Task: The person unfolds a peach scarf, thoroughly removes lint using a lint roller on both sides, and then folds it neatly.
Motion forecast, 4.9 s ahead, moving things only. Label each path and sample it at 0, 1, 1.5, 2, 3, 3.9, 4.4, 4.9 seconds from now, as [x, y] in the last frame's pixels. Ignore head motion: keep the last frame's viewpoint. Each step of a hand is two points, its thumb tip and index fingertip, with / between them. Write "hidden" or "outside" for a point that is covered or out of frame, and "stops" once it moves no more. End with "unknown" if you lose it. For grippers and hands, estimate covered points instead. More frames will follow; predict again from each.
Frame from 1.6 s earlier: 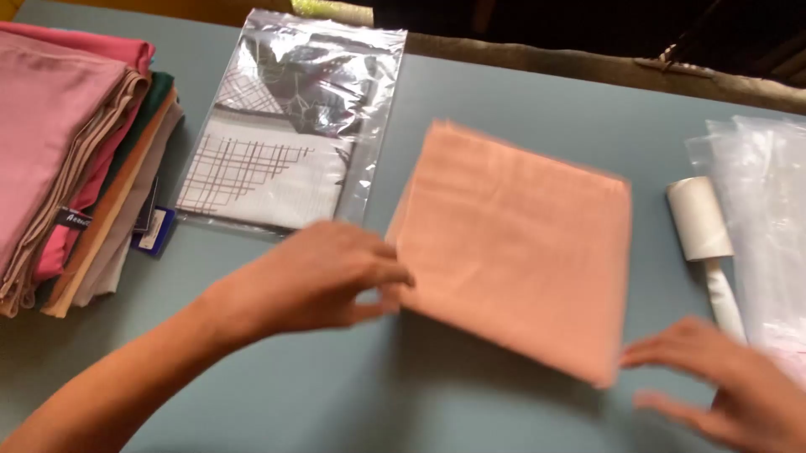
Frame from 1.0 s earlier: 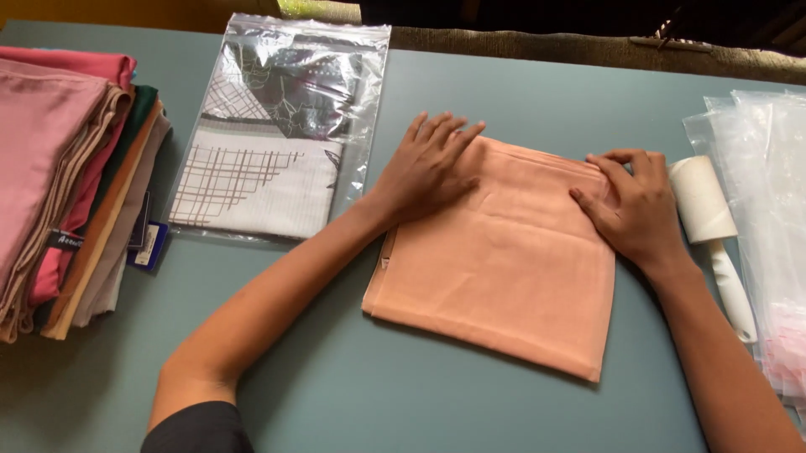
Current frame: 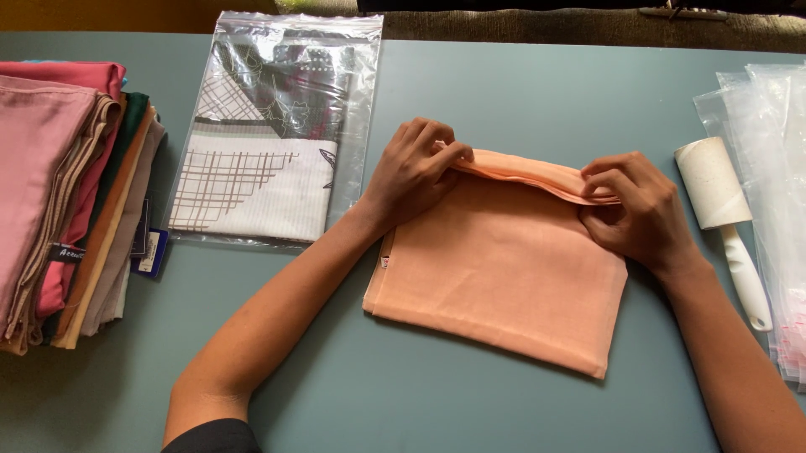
peach scarf: [501, 258] [501, 245] [505, 247] [491, 319] [498, 279] [493, 232] [484, 230] [484, 230]
left hand: [451, 157]/[464, 156] [439, 153]/[455, 150] [391, 307]/[404, 314] outside [483, 157]/[464, 86] [500, 246]/[534, 187] [489, 393]/[523, 309] [411, 270]/[400, 200]
right hand: [595, 195]/[591, 192] [611, 187]/[595, 173] [611, 380]/[598, 376] outside [507, 171]/[523, 96] [514, 110]/[526, 74] unknown

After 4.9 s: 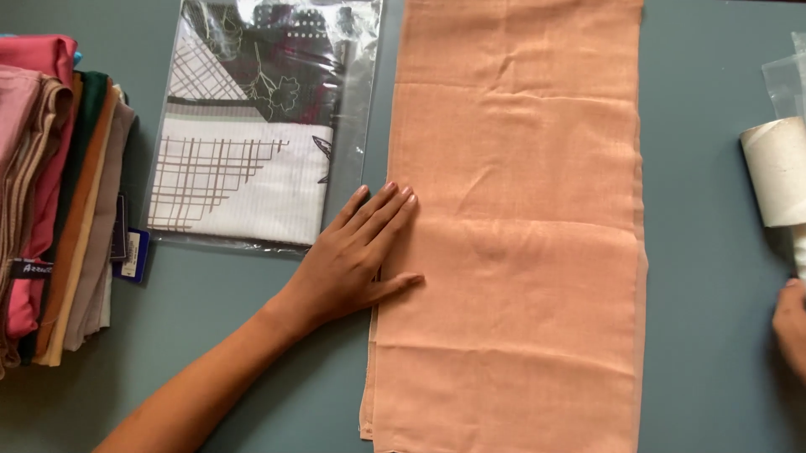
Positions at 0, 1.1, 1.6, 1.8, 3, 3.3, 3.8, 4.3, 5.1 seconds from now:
white lint roller: hidden [437, 327] [479, 323] [461, 434] [517, 335] [513, 319] outside outside [472, 428]
left hand: [426, 275]/[413, 197] [389, 229]/[399, 210] [384, 226]/[398, 196] [397, 231]/[400, 194] [441, 322]/[442, 252] [425, 310]/[446, 248] [412, 254]/[431, 223] [397, 248]/[429, 218] [414, 255]/[430, 225]

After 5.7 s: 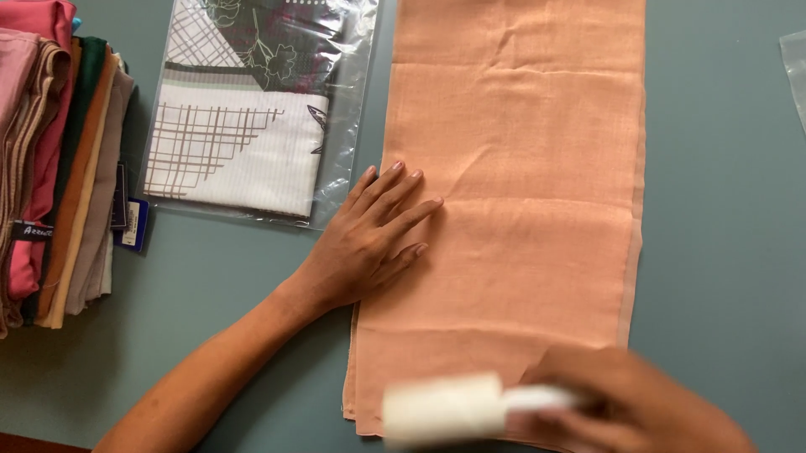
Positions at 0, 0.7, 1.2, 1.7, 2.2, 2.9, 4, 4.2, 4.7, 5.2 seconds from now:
white lint roller: [487, 404] [575, 313] [634, 406] [641, 286] [550, 362] [596, 430] [449, 299] [451, 335] [515, 175] [489, 23]
left hand: [423, 242]/[435, 202] [429, 253]/[437, 202] [430, 257]/[435, 200] [429, 332]/[416, 280] [424, 380]/[411, 385] [369, 444]/[361, 431] [348, 368]/[337, 347] [344, 249]/[338, 253] [446, 373]/[478, 293] [445, 370]/[480, 293]
right hand: [541, 405]/[524, 390] [620, 287]/[667, 320] [644, 327]/[707, 350] [651, 315]/[664, 307] [563, 391]/[581, 377] [603, 446]/[614, 418] [503, 332]/[500, 310] [514, 346]/[500, 331] [549, 137]/[570, 148] [519, 7]/[530, 31]

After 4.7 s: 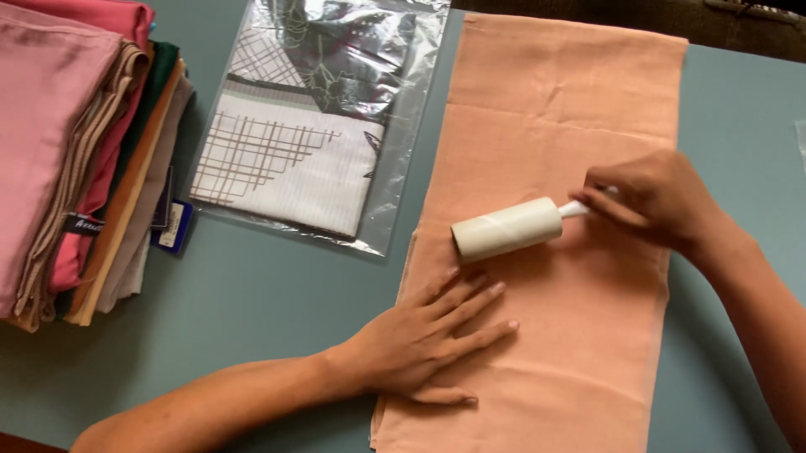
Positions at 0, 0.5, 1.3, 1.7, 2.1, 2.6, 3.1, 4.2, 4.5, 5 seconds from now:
white lint roller: [545, 218] [535, 78] [588, 5] [541, 23] [550, 28] [518, 112] [499, 175] [557, 40] [558, 46] [573, 91]
right hand: [582, 187]/[600, 199] [566, 68]/[572, 90] [609, 26]/[618, 29] [575, 41]/[581, 38] [575, 45]/[593, 38] [561, 123]/[560, 138] [542, 170]/[533, 177] [590, 60]/[594, 56] [591, 62]/[601, 61] [612, 83]/[613, 88]

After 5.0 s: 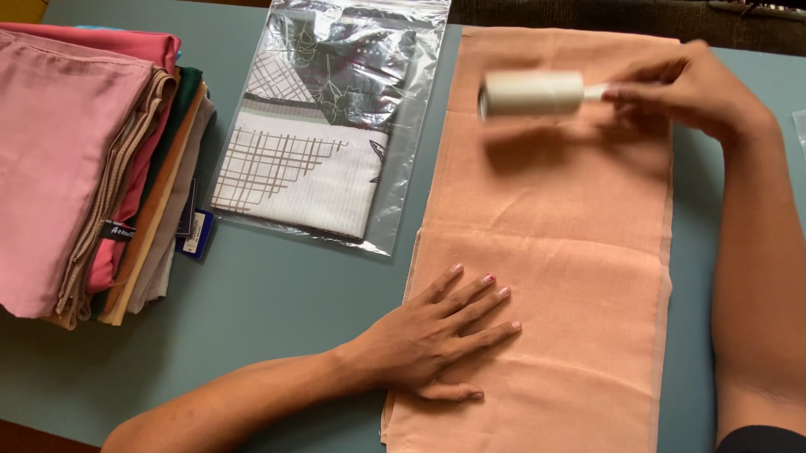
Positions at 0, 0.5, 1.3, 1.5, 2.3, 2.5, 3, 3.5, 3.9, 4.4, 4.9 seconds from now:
white lint roller: [570, 93] [637, 16] [732, 48] [700, 62] [637, 58] [635, 17] [518, 41] [530, 174] outside outside [579, 375]
left hand: [483, 398]/[518, 325] [485, 400]/[519, 326] [483, 400]/[519, 327] [484, 398]/[519, 325] [480, 396]/[516, 325] [480, 395]/[515, 325] [477, 395]/[513, 325] [432, 390]/[460, 302] [392, 270]/[424, 229] [445, 277]/[463, 255] [460, 352]/[485, 276]
right hand: [607, 84]/[609, 89] [664, 32]/[672, 30] [774, 64]/[772, 57] [735, 69]/[738, 61] [669, 61]/[676, 51] [661, 40]/[666, 30] [558, 44]/[561, 33] [577, 204]/[578, 179] outside/[508, 447] outside/[576, 429] [625, 403]/[623, 382]

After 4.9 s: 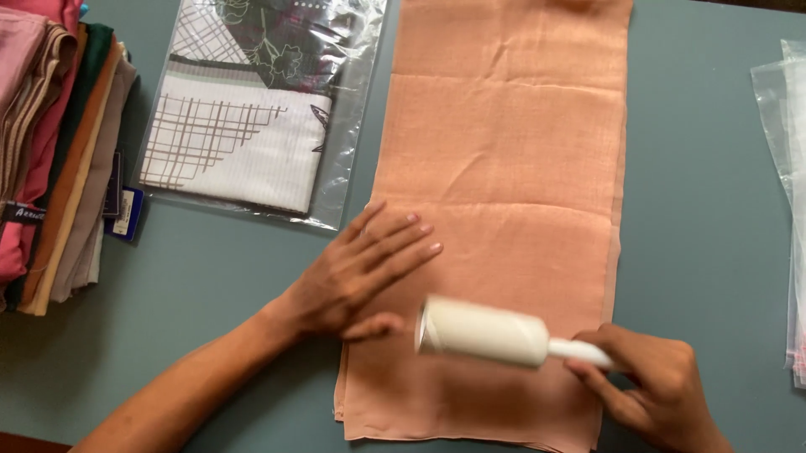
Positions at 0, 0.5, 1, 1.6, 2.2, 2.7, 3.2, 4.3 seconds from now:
white lint roller: [533, 344] [530, 318] [548, 297] [582, 370] [628, 331] [662, 444] [618, 414] [608, 398]
left hand: [406, 327]/[433, 249] [429, 375]/[442, 260] [427, 310]/[431, 226] [428, 319]/[443, 240] [417, 373]/[456, 282] [396, 430]/[465, 308] [393, 431]/[466, 299] [420, 365]/[452, 269]
right hand: [575, 368]/[574, 348] [617, 404]/[558, 330] [583, 324]/[583, 304] [629, 331]/[652, 358] [687, 310]/[671, 334] [648, 340]/[709, 379] [625, 337]/[679, 367] [621, 330]/[676, 361]

